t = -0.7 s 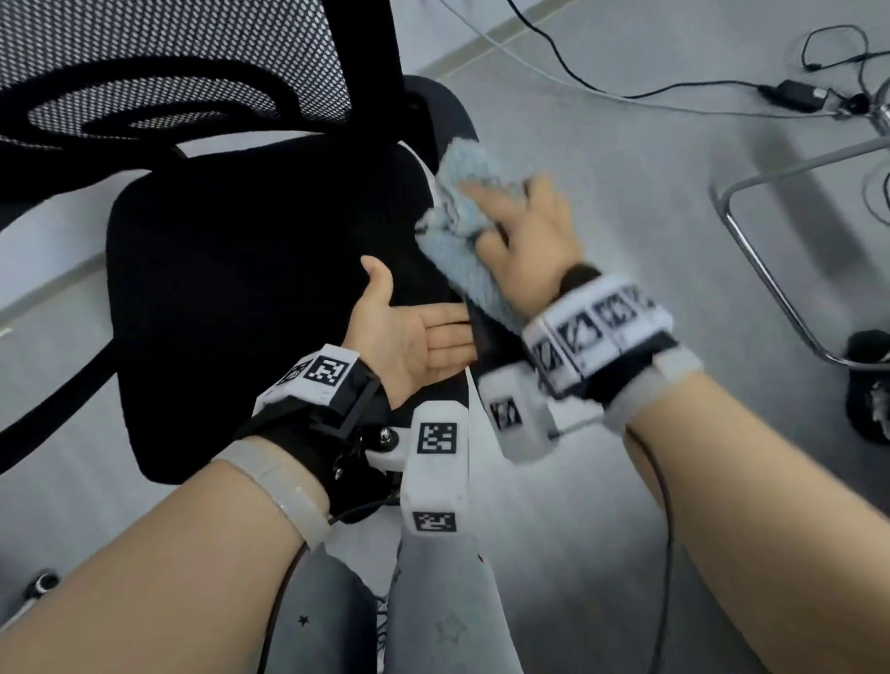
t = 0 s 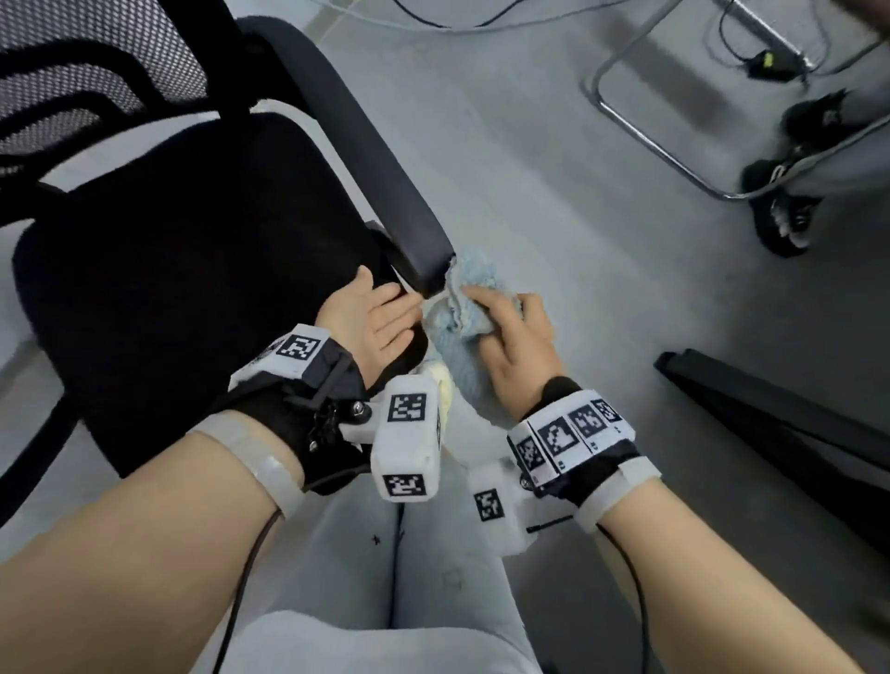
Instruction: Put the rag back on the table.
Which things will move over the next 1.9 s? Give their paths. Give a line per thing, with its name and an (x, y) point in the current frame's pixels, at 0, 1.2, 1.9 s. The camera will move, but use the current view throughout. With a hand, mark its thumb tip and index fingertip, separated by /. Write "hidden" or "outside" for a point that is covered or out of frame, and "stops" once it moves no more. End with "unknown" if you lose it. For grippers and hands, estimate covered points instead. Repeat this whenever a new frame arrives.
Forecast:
small blue-gray knitted rag: (469, 331) outside outside
left hand: (368, 264)/(411, 285) outside outside
right hand: (489, 334)/(465, 287) outside outside

